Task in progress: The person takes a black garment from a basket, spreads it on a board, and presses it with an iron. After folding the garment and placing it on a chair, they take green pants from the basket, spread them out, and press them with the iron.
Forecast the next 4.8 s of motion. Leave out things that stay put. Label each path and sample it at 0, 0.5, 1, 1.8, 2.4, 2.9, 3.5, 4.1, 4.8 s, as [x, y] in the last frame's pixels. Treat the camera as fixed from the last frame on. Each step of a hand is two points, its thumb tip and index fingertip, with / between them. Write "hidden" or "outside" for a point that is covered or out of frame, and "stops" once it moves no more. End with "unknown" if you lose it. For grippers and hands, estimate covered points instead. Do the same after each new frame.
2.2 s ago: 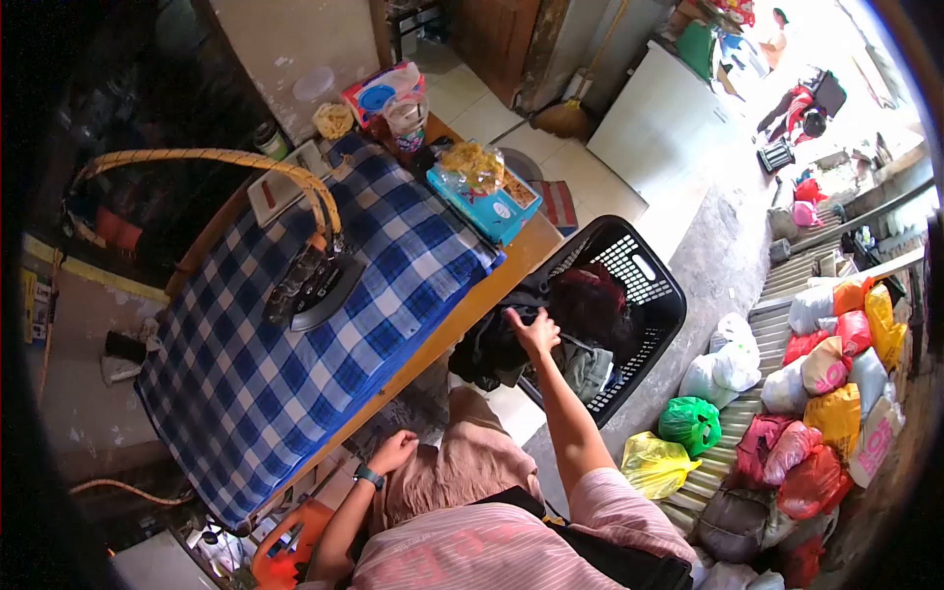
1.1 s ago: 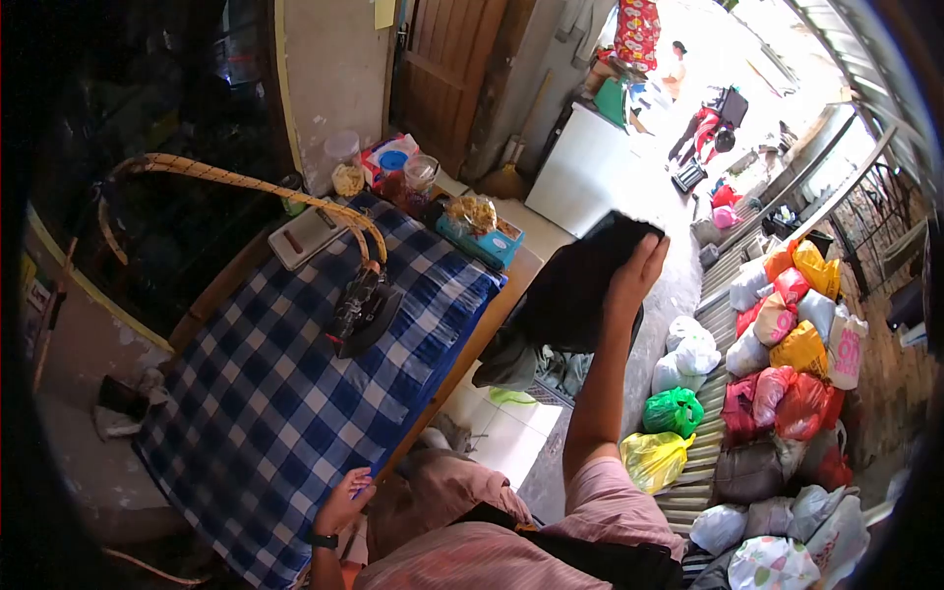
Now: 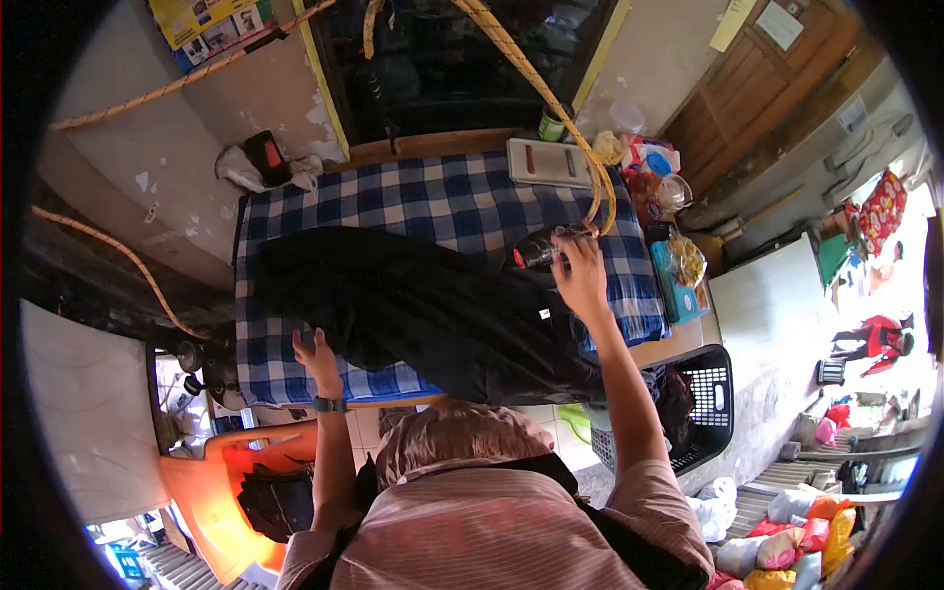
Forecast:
black garment: [428, 313] [439, 316] [417, 312] [422, 329] [466, 267] [437, 295] [426, 325] [432, 319] [464, 315]
left hand: [319, 326]/[299, 326] [448, 303]/[442, 277] [478, 321]/[480, 312] [425, 340]/[418, 322] [256, 162]/[256, 133] [176, 246]/[180, 238] [255, 337]/[272, 324] [251, 316]/[254, 295] [383, 346]/[366, 351]
right hand: [557, 255]/[556, 235] [516, 291]/[519, 284] [520, 283]/[501, 291] [547, 272]/[547, 264] [843, 313]/[850, 308] [821, 528]/[819, 529] [803, 478]/[809, 477] [750, 307]/[747, 308] [618, 358]/[628, 360]

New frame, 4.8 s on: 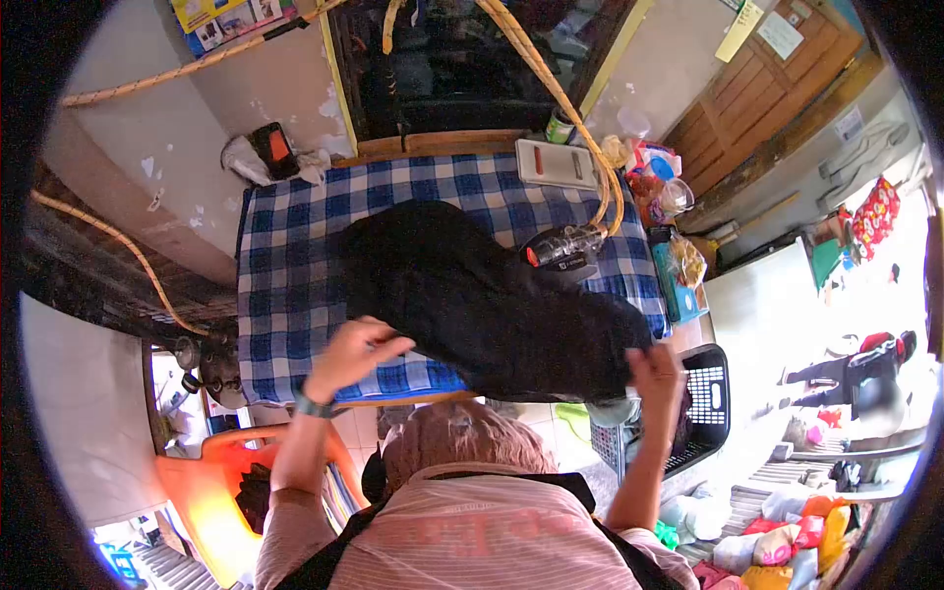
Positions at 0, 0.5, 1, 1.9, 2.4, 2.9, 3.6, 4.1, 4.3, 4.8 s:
black garment: [487, 310] [502, 305] [493, 310] [358, 440] [338, 499] [328, 558] [303, 374] [371, 244] [378, 262] [385, 291]
left hand: [406, 340]/[386, 345] [484, 347]/[478, 347] [456, 389]/[443, 381] [183, 536]/[177, 523] [197, 501]/[194, 497] [151, 494]/[147, 489] [132, 289]/[136, 277] [250, 168]/[248, 172] [268, 206]/[263, 208] [300, 387]/[296, 391]
right hand: [631, 352]/[640, 354] [502, 348]/[507, 335] [522, 302]/[529, 286] [373, 490]/[388, 484] [542, 388]/[538, 366] [663, 444]/[666, 406] [593, 141]/[592, 112] [476, 114]/[475, 103] [468, 164]/[467, 147] [523, 344]/[539, 345]

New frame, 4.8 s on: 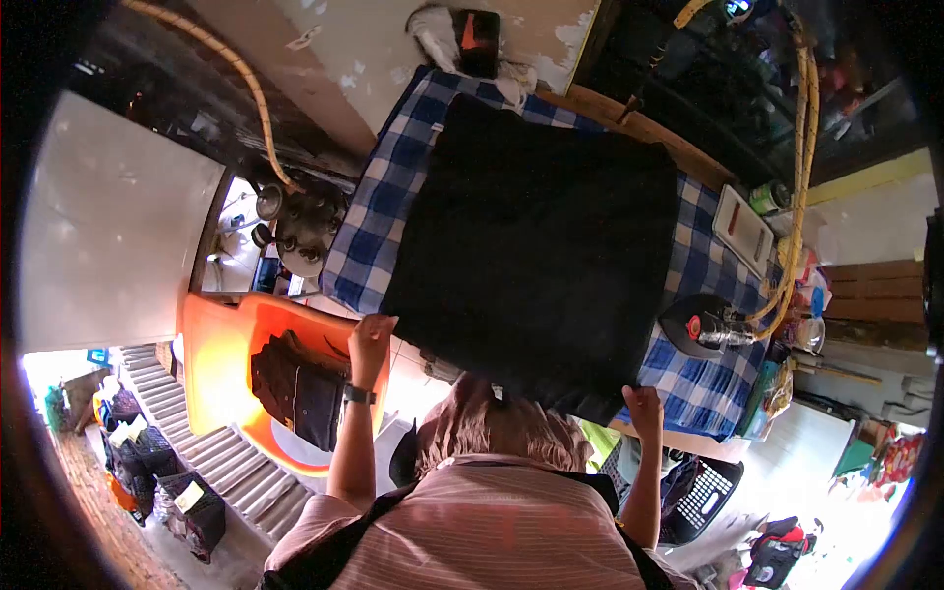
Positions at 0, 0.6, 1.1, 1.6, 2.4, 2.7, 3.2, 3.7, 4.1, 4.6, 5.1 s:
black garment: [531, 258] [530, 269] [535, 267] [551, 307] [738, 77] [602, 179] [524, 311] [535, 300] [492, 255] [498, 271] [494, 266]
left hand: [392, 317]/[384, 316] [387, 318]/[372, 315] [390, 327]/[371, 336] [370, 226]/[379, 228] unknown
right hand: [626, 387]/[637, 394] [626, 396]/[632, 402] [605, 414]/[609, 423] [753, 354]/[751, 339] [922, 314]/[926, 287] [784, 425]/[803, 404] [559, 470]/[560, 470] [682, 356]/[709, 324] [682, 287]/[689, 273] [637, 239]/[649, 238] [621, 271]/[638, 258]

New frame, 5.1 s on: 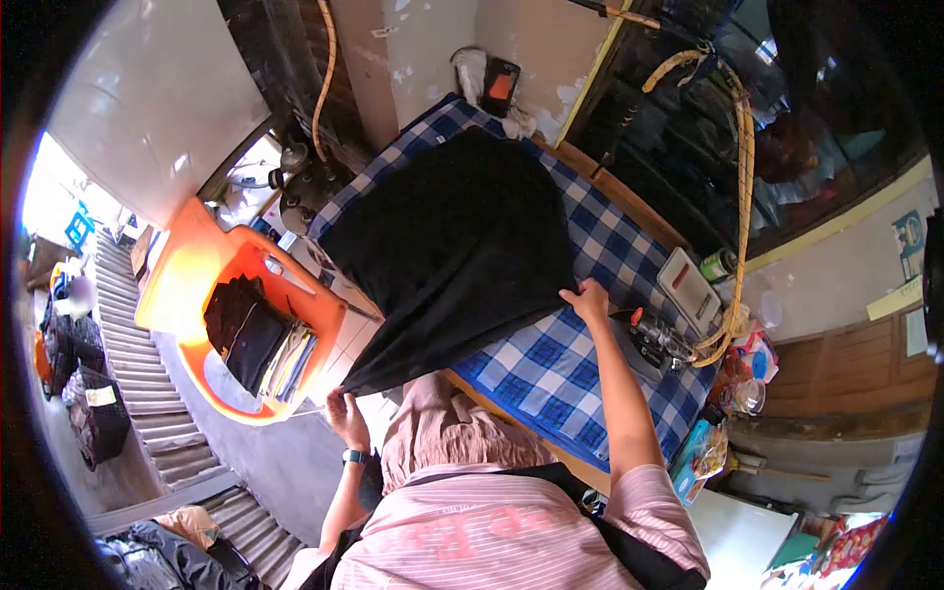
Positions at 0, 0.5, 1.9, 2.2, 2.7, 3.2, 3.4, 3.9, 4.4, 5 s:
black garment: [454, 251] [456, 244] [547, 143] [523, 212] [522, 237] [512, 242] [508, 250] [503, 253] [477, 222] [482, 211]
steam iron: [653, 341] [653, 341] [653, 341] [653, 341] [653, 341] [645, 334] [647, 324] [537, 373] [488, 328] [376, 260]
left hand: [348, 389]/[341, 385] [185, 262]/[191, 242] [341, 96]/[353, 90] [345, 216]/[351, 212] [366, 248]/[363, 235] [529, 387]/[553, 359] [436, 297]/[435, 277] [370, 254]/[353, 254] [365, 231]/[352, 240] [410, 187]/[404, 186]
right hand: [563, 289]/[580, 283] [720, 274]/[720, 262] [701, 317]/[704, 307] [607, 373]/[609, 364] [551, 400]/[548, 387] [652, 329]/[656, 307] [648, 316]/[656, 313] [534, 379]/[538, 348] [476, 322]/[487, 291] [366, 265]/[382, 241]

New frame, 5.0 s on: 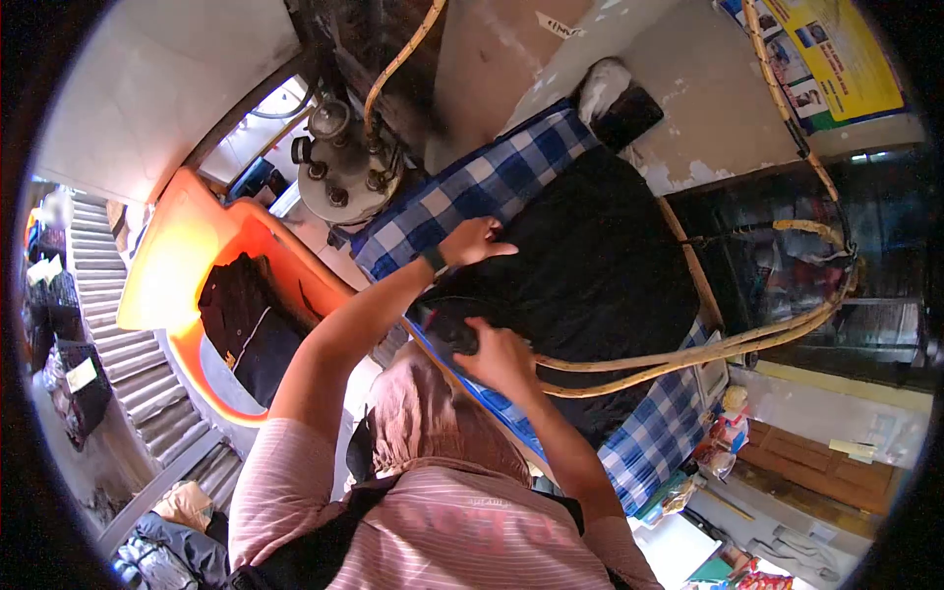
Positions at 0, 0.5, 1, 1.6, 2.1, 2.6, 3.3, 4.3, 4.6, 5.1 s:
black garment: [583, 288] [604, 277] [585, 287] [586, 304] [592, 293] [596, 311] [561, 386] [553, 341] [565, 319] [548, 318]
steam iron: [460, 333] [515, 264] [511, 328] [641, 418] [603, 331] [688, 430] [679, 452] [674, 411] [547, 381] [549, 207]
left hand: [513, 244]/[497, 228] [559, 189]/[549, 190] [549, 191]/[532, 181] [438, 293]/[420, 294] [430, 294]/[422, 282] [462, 277]/[443, 273] [397, 357]/[389, 345] [470, 272]/[450, 257] [538, 216]/[520, 205] [501, 151]/[498, 145]
right hand: [458, 354]/[473, 316] [514, 260]/[532, 253] [499, 331]/[522, 306] [644, 402]/[654, 396] [602, 306]/[608, 308] [702, 413]/[703, 426] [601, 484]/[604, 474] [680, 400]/[681, 405] [545, 396]/[567, 358] [556, 193]/[571, 199]

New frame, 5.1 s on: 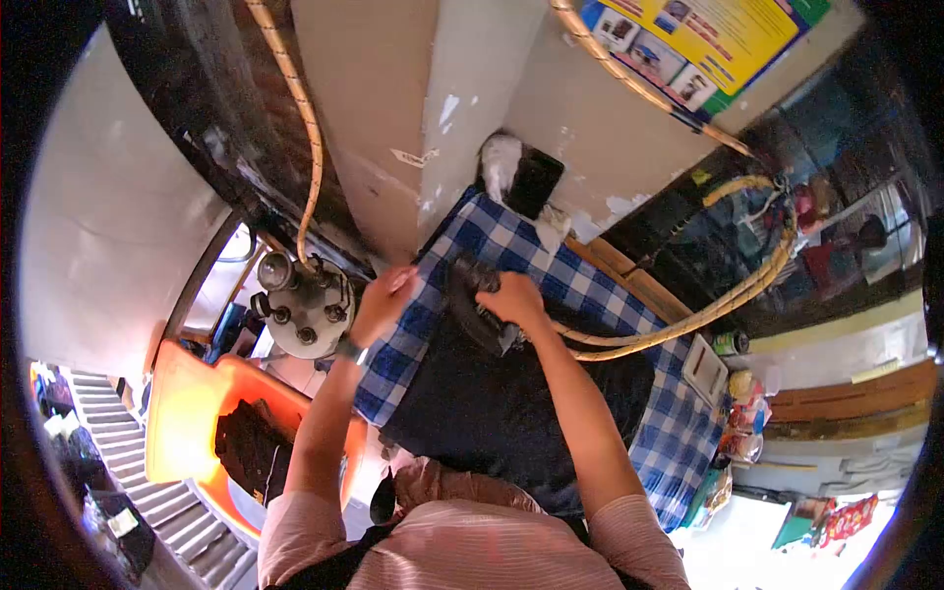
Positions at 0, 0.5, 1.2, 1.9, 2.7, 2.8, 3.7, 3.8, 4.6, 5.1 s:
black garment: [509, 398] [509, 398] [509, 398] [509, 398] [509, 398] [509, 398] [530, 401] [536, 406] [528, 410] [536, 419]
steam iron: [481, 304] [416, 393] [463, 422] [488, 407] [569, 400] [531, 437] [572, 454] [566, 463] [676, 441] [680, 454]
left hand: [416, 276]/[414, 269] [391, 281]/[391, 271] [322, 365]/[320, 357] [357, 378]/[356, 365] [376, 436]/[371, 424] [384, 424]/[377, 412] [398, 419]/[383, 418] [402, 422]/[393, 426] [393, 438]/[384, 429] [380, 454]/[379, 437]
right hand: [481, 292]/[499, 288] [409, 408]/[415, 380] [467, 436]/[470, 397] [487, 415]/[502, 408] [573, 402]/[581, 402] [539, 447]/[547, 433] [586, 461]/[593, 438] [583, 466]/[589, 450] [692, 437]/[708, 432] [572, 527]/[570, 518]

